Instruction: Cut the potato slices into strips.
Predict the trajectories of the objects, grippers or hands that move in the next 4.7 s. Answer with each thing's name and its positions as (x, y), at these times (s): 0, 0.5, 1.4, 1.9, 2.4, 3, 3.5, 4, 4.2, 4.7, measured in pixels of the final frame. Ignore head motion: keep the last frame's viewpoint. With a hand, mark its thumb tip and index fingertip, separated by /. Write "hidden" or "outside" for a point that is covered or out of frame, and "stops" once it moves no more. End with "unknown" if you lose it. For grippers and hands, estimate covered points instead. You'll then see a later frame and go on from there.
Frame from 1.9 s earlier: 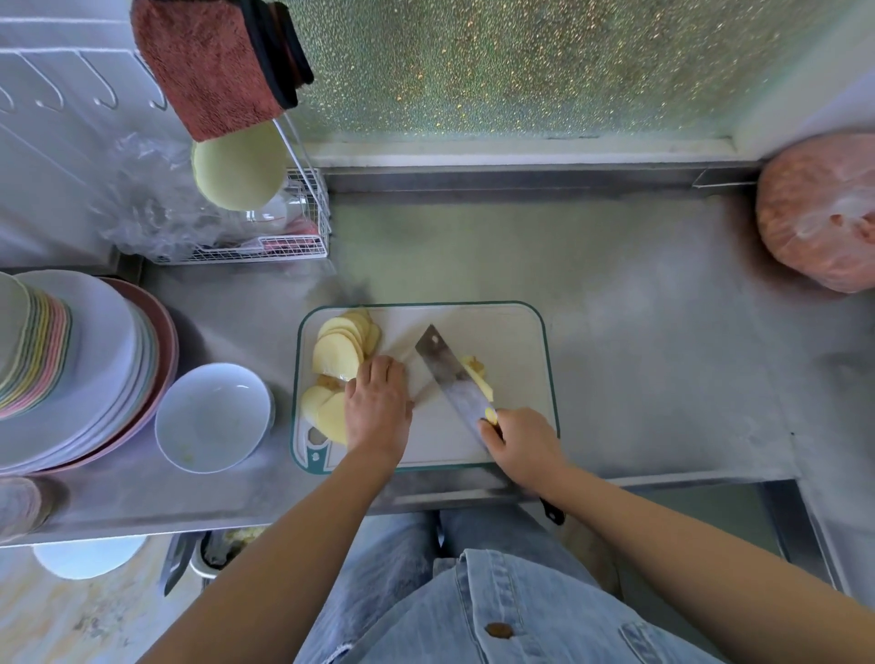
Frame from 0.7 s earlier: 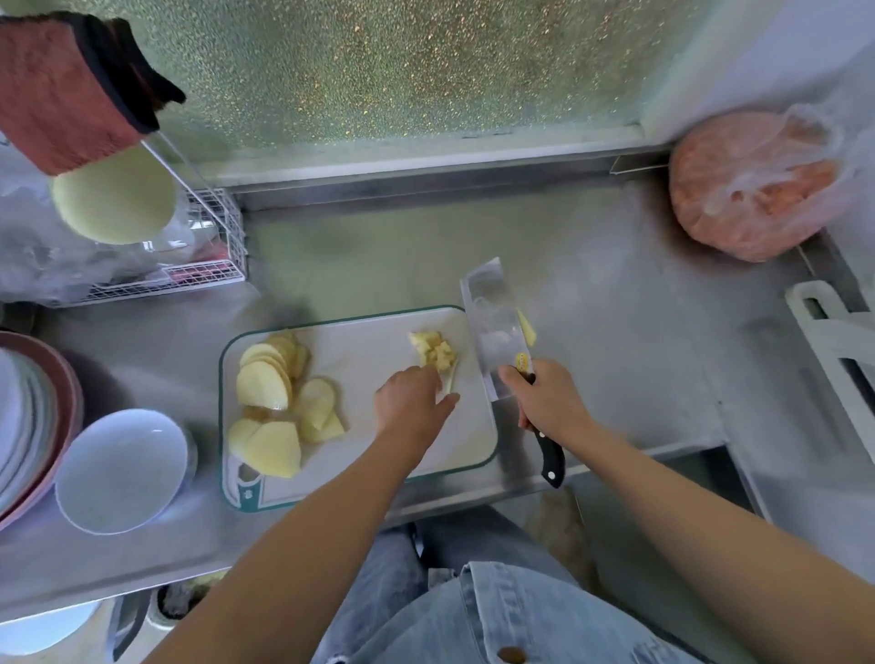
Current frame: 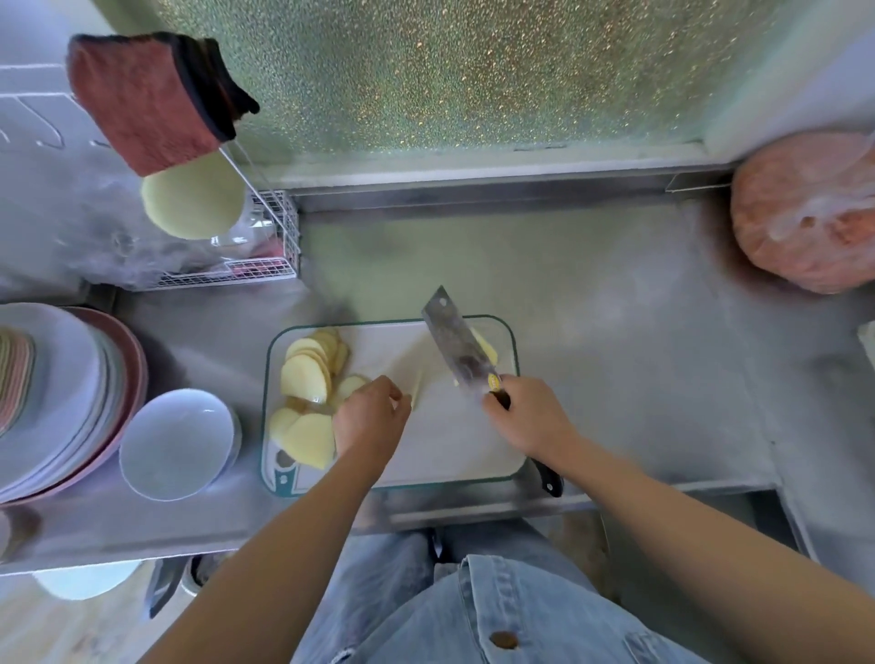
cleaver with black handle: (473, 364) (419, 395) (373, 390) (381, 397) (351, 422) (351, 414) (373, 406) (449, 346) (475, 347) (446, 368)
bunch of potato strips: (485, 348) (420, 394) (390, 400) (399, 402) (414, 381) (401, 376) (401, 376) (411, 377) stops
left hand: (401, 392)/(395, 396) (371, 381)/(391, 392) (352, 377)/(367, 395) (342, 378)/(357, 391) (289, 382)/(295, 413) (278, 386)/(299, 414) (306, 374)/(313, 402) (411, 339)/(383, 341) (430, 383)/(386, 353) (393, 383)/(397, 366)
right hand: (488, 393)/(509, 408) (468, 436)/(469, 416) (396, 408)/(407, 385) (393, 410)/(404, 403) (423, 384)/(413, 366) (426, 392)/(429, 385) (456, 361)/(447, 343) (476, 380)/(483, 389) (498, 372)/(509, 383) (469, 391)/(481, 401)

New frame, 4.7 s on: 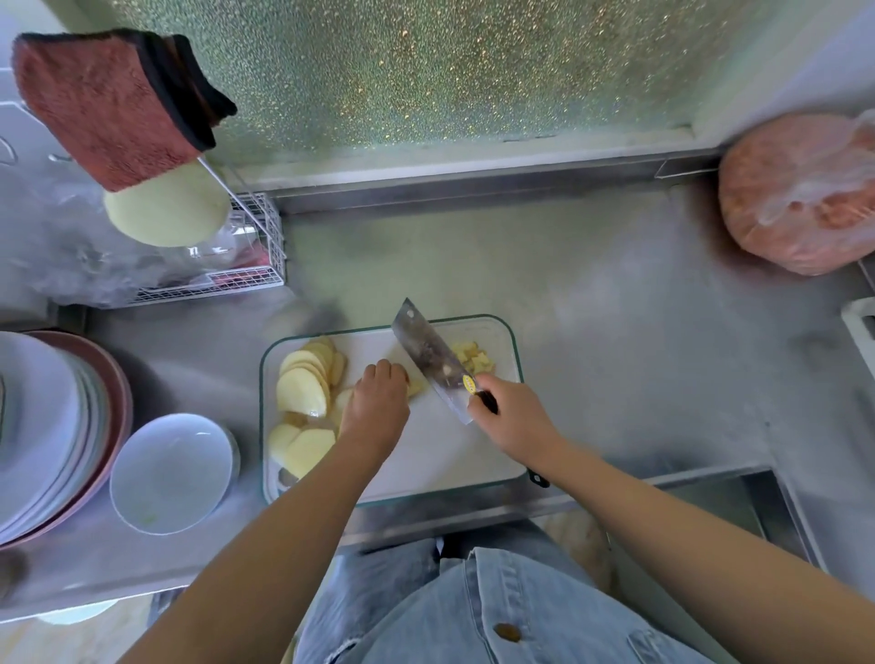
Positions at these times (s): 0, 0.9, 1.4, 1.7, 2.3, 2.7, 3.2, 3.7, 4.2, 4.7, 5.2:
cleaver with black handle: (451, 375) (463, 382) (479, 375) (462, 380) (463, 373) (451, 378) (461, 391) (477, 380) (467, 381) (455, 389) (449, 380)
bunch of potato strips: (412, 379) (422, 386) (427, 389) (427, 389) (424, 392) (422, 391) (422, 395) (428, 391) stops
left hand: (395, 390)/(397, 373) (413, 414)/(407, 389) (424, 399)/(417, 373) (427, 405)/(414, 372) (425, 409)/(404, 378) (396, 407)/(394, 384) (400, 411)/(397, 409) (414, 411)/(398, 403) (429, 404)/(413, 375) (429, 397)/(421, 388) (429, 395)/(423, 388)
right hand: (475, 396)/(489, 408) (489, 407)/(505, 421) (503, 406)/(503, 405) (488, 407)/(494, 412) (486, 401)/(486, 401) (476, 408)/(478, 407) (480, 421)/(492, 426) (500, 411)/(505, 417) (490, 412)/(492, 413) (481, 411)/(483, 410) (468, 408)/(466, 388)

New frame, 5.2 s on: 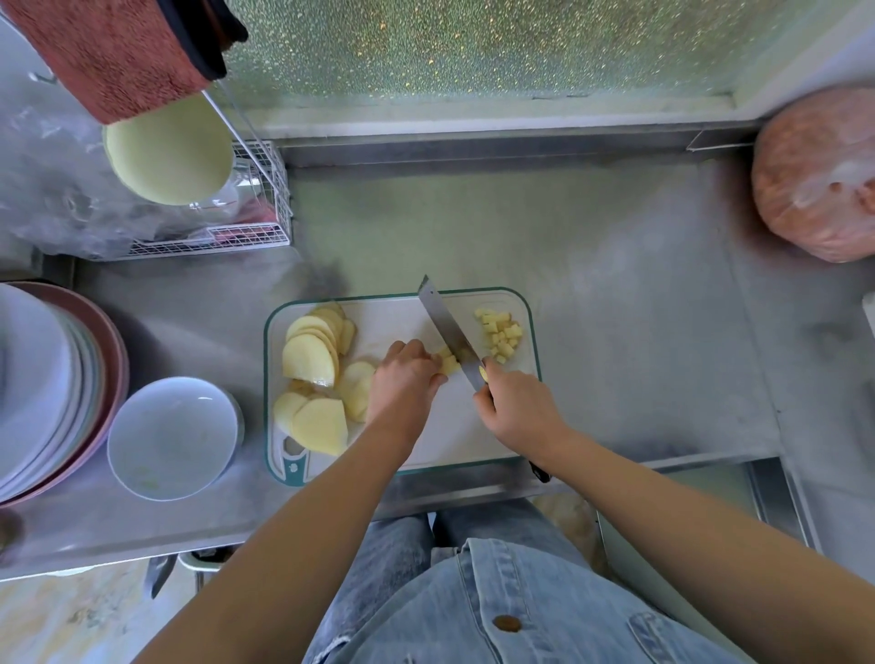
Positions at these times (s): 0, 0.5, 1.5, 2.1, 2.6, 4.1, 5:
cleaver with black handle: (465, 355) (465, 360) (457, 362) (455, 355) (445, 363) (440, 368) (429, 378)
bunch of potato strips: (446, 361) (445, 362) (435, 368) (435, 366) (431, 371) (422, 374) (416, 386)
left hand: (442, 369)/(435, 361) (439, 371)/(434, 363) (433, 370)/(427, 353) (434, 377)/(422, 362) (431, 376)/(422, 366) (419, 389)/(412, 376) (414, 418)/(401, 407)
right hand: (484, 383)/(481, 363) (486, 383)/(491, 384) (477, 386)/(483, 388) (479, 381)/(485, 381) (462, 392)/(464, 377) (460, 397)/(466, 398) (456, 406)/(460, 406)

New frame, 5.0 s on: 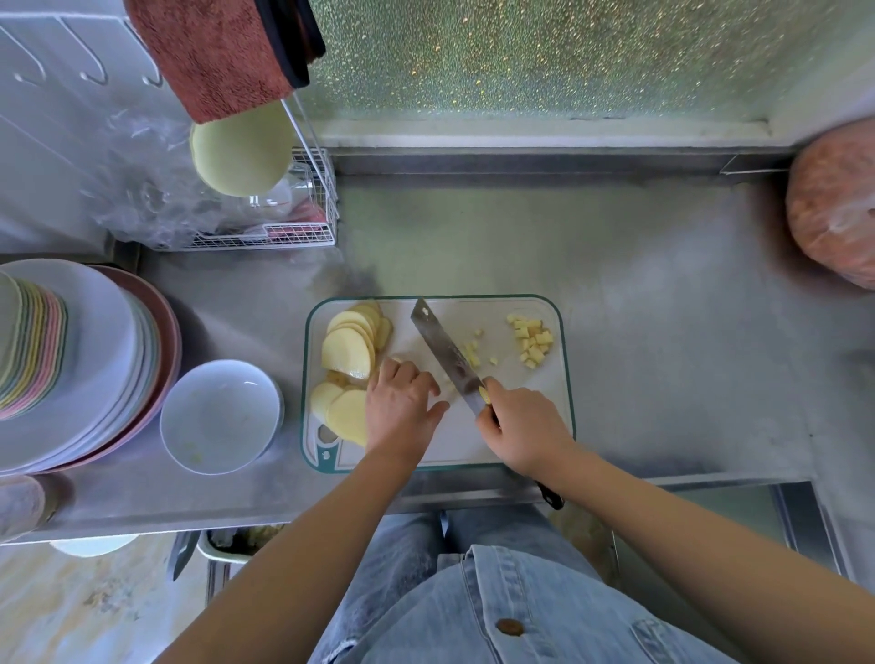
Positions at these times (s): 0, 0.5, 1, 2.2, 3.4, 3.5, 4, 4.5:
cleaver with black handle: (462, 375) (462, 376) (460, 375) (474, 369) (497, 347) (493, 343) (489, 364) (491, 371)
left hand: (443, 415)/(431, 404) (445, 394)/(433, 382) (450, 396)/(436, 384) (425, 388)/(423, 358) (477, 341)/(504, 355) (474, 337)/(497, 352) (464, 337)/(488, 353) (469, 335)/(490, 363)
right hand: (487, 405)/(491, 404) (487, 403)/(486, 395) (478, 404)/(480, 398) (496, 397)/(507, 403) (534, 378)/(511, 338) (523, 380)/(496, 344) (520, 362)/(493, 327) (504, 342)/(486, 310)

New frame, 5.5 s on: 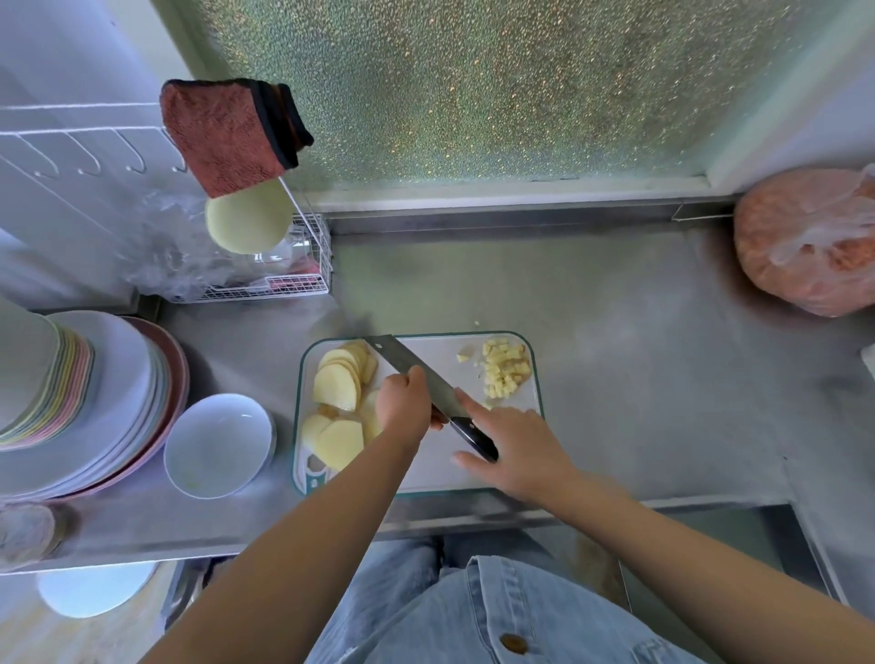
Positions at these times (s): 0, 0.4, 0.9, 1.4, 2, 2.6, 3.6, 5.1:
cleaver with black handle: (437, 392) (436, 374) (439, 376) (445, 366) (474, 391) (480, 391) (488, 403) (481, 408)
stack of round potato slices: (336, 385) (336, 385) (340, 380) (345, 368) (436, 396) (449, 409) (462, 413) (456, 413)
left hand: (412, 374)/(431, 393) (357, 393)/(365, 388) (330, 393)/(330, 366) (349, 365)/(333, 358) (448, 411)/(416, 375) (451, 424)/(441, 383) (469, 423)/(445, 388) (463, 425)/(444, 391)
right hand: (454, 442)/(452, 382) (445, 396)/(446, 400) (458, 405)/(464, 417) (468, 393)/(476, 411) (496, 422)/(500, 434) (501, 423)/(506, 433) (511, 432)/(521, 442) (501, 436)/(509, 449)

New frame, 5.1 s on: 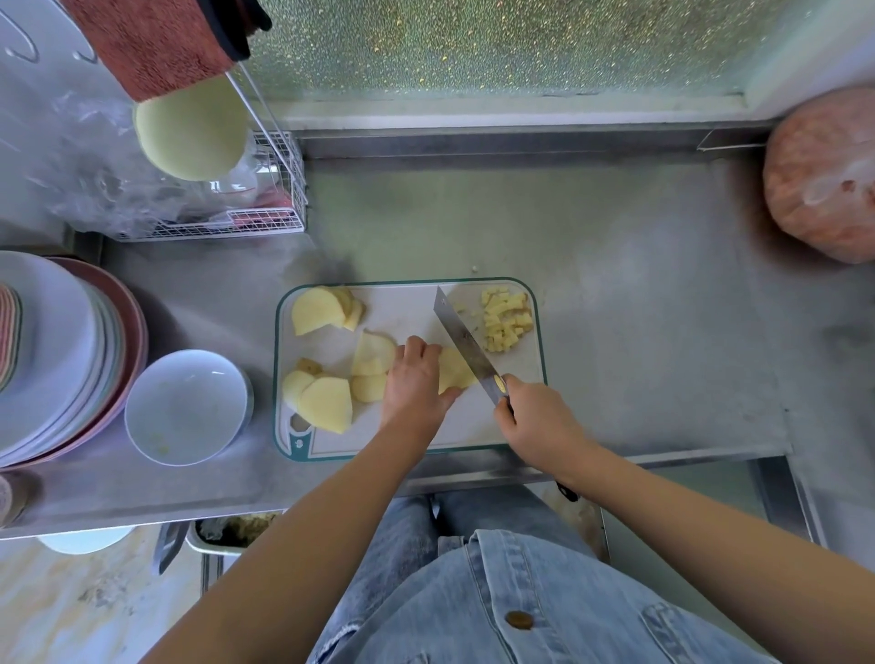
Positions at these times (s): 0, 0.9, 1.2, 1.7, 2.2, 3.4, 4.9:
cleaver with black handle: (481, 366) (477, 367) (469, 366) (472, 359) (463, 365) (459, 352) (453, 367)
stack of round potato slices: (453, 368) (451, 369) (451, 370) (448, 370) (446, 373) (443, 376) (438, 381)
left hand: (460, 382)/(439, 345) (455, 384)/(436, 345) (456, 383)/(436, 344) (453, 386)/(430, 349) (453, 384)/(432, 351) (434, 374)/(422, 371) (429, 372)/(428, 382)
right hand: (502, 395)/(512, 411) (501, 396)/(512, 411) (487, 397)/(493, 405) (495, 388)/(506, 404) (480, 396)/(488, 405) (478, 381)/(490, 394) (478, 396)/(492, 412)

